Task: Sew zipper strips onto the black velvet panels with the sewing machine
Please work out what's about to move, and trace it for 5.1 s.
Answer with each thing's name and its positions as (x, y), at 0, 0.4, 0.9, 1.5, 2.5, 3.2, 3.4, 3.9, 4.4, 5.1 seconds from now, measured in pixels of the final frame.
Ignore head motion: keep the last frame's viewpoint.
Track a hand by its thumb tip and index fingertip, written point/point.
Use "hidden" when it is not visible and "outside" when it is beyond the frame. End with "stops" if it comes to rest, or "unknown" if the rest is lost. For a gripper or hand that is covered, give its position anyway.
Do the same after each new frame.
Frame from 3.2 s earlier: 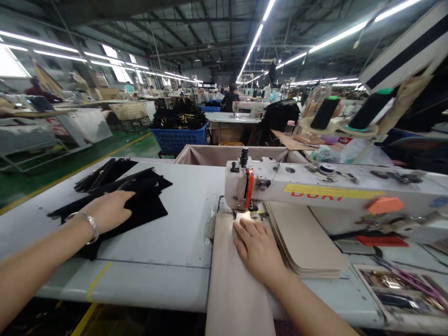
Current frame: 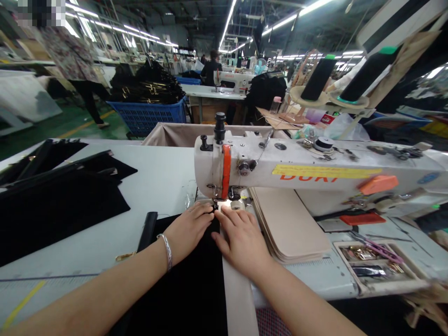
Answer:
black velvet panel with zipper: (181, 285) (182, 284) (179, 274) (177, 275) (179, 248) (179, 221) (180, 213) (184, 196) (184, 181) (184, 174)
beige rounded panel: (234, 285) (233, 282) (234, 277) (234, 270) (233, 250) (228, 223) (227, 217) (226, 209) (222, 206) (225, 204)
left hand: (209, 221)/(216, 218) (209, 218)/(217, 215) outside (204, 296)/(225, 269) (200, 303)/(219, 304) (197, 268)/(216, 269) (199, 256)/(216, 259) (199, 231)/(214, 232) (203, 208)/(213, 210) (201, 203)/(212, 206)
right hand: (216, 233)/(216, 212) (216, 231)/(217, 212) outside/(222, 312) (224, 332)/(213, 330) (228, 314)/(219, 297) (228, 281)/(216, 267) (228, 267)/(218, 254) (225, 243)/(217, 229) (221, 231)/(218, 214) (220, 229)/(218, 211)

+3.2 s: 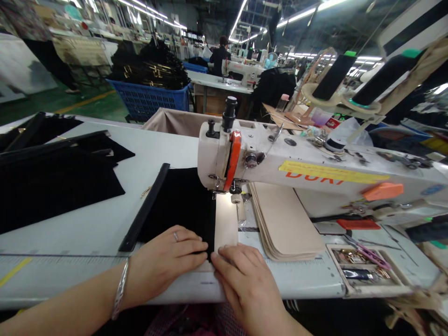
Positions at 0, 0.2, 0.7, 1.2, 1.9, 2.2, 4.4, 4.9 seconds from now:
black velvet panel with zipper: (175, 210) (177, 202) (182, 185) (183, 169) (184, 162) (181, 167) hidden hidden
beige rounded panel: (225, 217) (225, 210) (224, 202) (221, 199) (223, 197) (224, 198) hidden hidden
beige rounded panel: (286, 219) (286, 219) (286, 219) (286, 219) (286, 219) (286, 219) (213, 278) (209, 270)
left hand: (191, 259)/(210, 261) (193, 246)/(210, 250) (195, 221)/(210, 223) (201, 199)/(210, 202) (199, 194)/(210, 198) (198, 197)/(210, 201) (201, 225)/(213, 219) (209, 225)/(215, 210)
right hand: (221, 273)/(210, 258) (223, 260)/(213, 246) (221, 236)/(214, 221) (217, 224)/(215, 206) (216, 221)/(216, 203) (215, 227)/(215, 209) unknown

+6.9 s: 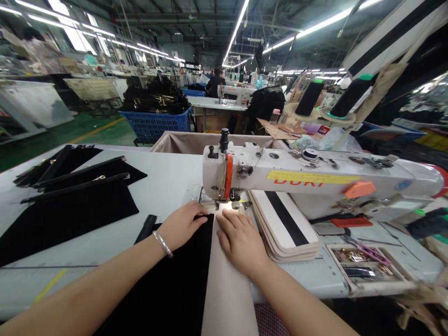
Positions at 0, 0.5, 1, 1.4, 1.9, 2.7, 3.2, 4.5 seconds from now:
black velvet panel with zipper: (168, 283) (184, 273) (187, 273) (188, 270) (184, 270) (184, 271) (185, 245) (190, 194)
beige rounded panel: (227, 278) (235, 276) (235, 277) (235, 276) (235, 279) (235, 271) (232, 247) (228, 210)
left hand: (205, 217)/(207, 217) (211, 210)/(212, 210) (211, 211)/(213, 210) (210, 227)/(218, 219) (208, 253)/(220, 239) (205, 301)/(227, 276) (210, 265)/(227, 247) (206, 228)/(217, 231)
right hand: (222, 232)/(218, 217) (220, 231)/(218, 213) (220, 232)/(218, 215) (221, 231)/(219, 217) (223, 249)/(219, 234) (236, 326)/(225, 321) (233, 299)/(220, 287) (224, 247)/(219, 234)

